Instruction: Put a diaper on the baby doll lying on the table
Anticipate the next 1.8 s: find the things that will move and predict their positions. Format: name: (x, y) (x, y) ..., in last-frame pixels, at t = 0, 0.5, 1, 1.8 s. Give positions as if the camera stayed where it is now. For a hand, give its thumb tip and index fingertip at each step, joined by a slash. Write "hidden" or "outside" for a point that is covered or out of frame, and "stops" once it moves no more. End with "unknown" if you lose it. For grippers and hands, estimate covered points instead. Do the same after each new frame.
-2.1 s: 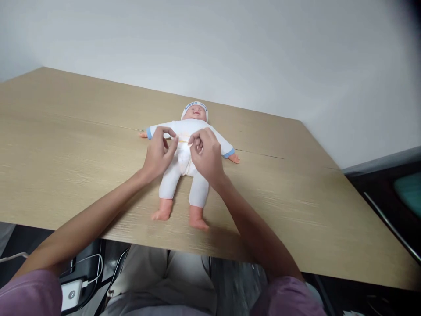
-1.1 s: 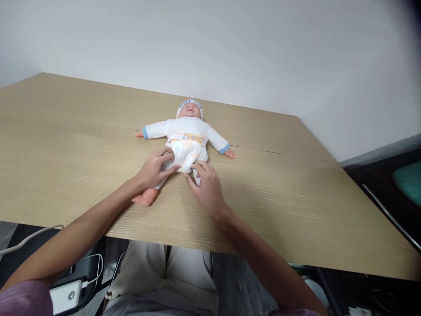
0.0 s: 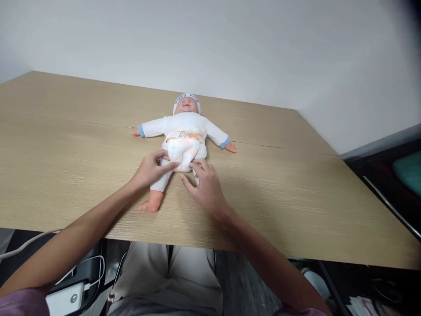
left hand: (180, 163)/(176, 161) (182, 161)/(173, 162) (182, 162)/(175, 164) (167, 149)/(167, 155)
right hand: (183, 175)/(185, 169) (188, 169)/(195, 163) (186, 167)/(192, 170) (195, 173)/(195, 167)

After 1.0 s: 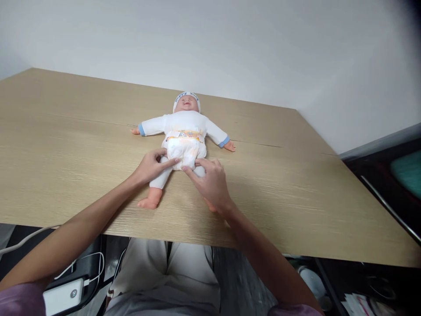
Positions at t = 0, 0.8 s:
left hand: (181, 160)/(174, 162) (166, 147)/(166, 154)
right hand: (185, 165)/(191, 168) (194, 171)/(194, 165)

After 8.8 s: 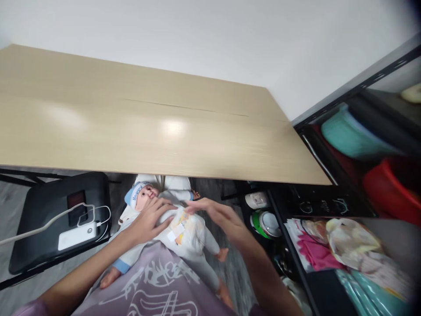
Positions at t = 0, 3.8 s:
baby doll in white outfit: (172, 228) (160, 236)
white diaper with orange waistband: (187, 234) (179, 185)
left hand: (172, 218)/(178, 209) (186, 257)/(189, 240)

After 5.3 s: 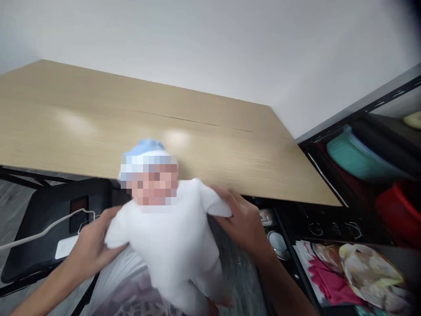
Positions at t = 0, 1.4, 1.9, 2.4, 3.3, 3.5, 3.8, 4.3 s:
baby doll in white outfit: (179, 250) (180, 124) (181, 122) (180, 120) stops
white diaper with orange waistband: hidden hidden hidden hidden (182, 212) (188, 243) (186, 238) (176, 216)
left hand: (126, 234)/(123, 210) (160, 116)/(153, 111) (154, 119)/(149, 110) (151, 118)/(147, 106) unknown
right hand: (210, 206)/(205, 187) (200, 123)/(204, 119) (206, 128)/(210, 120) (208, 127)/(212, 118) (192, 207)/(193, 207) (198, 226)/(196, 222) (198, 251)/(201, 236) (188, 216)/(199, 202)

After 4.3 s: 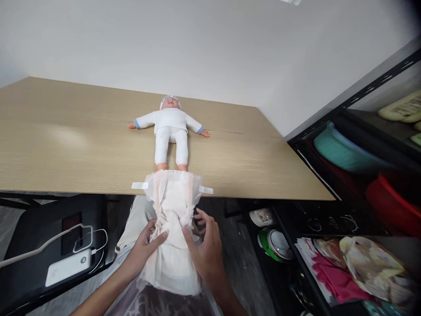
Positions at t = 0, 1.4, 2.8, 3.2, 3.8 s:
baby doll in white outfit: (171, 127) (172, 127) (166, 111) (169, 121) (169, 128)
white diaper with orange waistband: (173, 228) (167, 199) hidden (168, 153) (168, 151)
left hand: (168, 230)/(167, 222) (174, 163)/(185, 166) (179, 126)/(187, 116) (172, 145)/(177, 136) (147, 157)/(161, 157)
right hand: (185, 228)/(195, 211) (161, 199)/(159, 180) unknown

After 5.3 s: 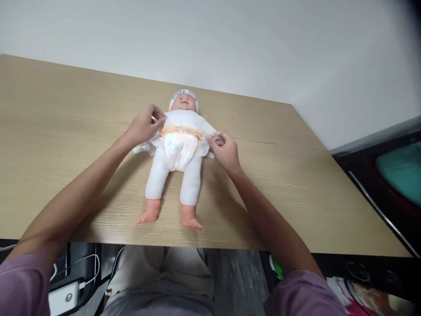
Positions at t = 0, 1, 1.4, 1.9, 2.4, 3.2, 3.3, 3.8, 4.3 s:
white diaper with orange waistband: (180, 147) (179, 152) (178, 153) (180, 150) (174, 154) (173, 153) (173, 153) (171, 154) (178, 152)
left hand: (167, 119)/(164, 119) (203, 160)/(202, 139) (199, 157)/(203, 126) (179, 130)/(178, 122) (147, 149)/(140, 147) (164, 124)/(159, 128) (165, 130)/(160, 132) (160, 132)/(158, 134) (175, 172)/(164, 167)

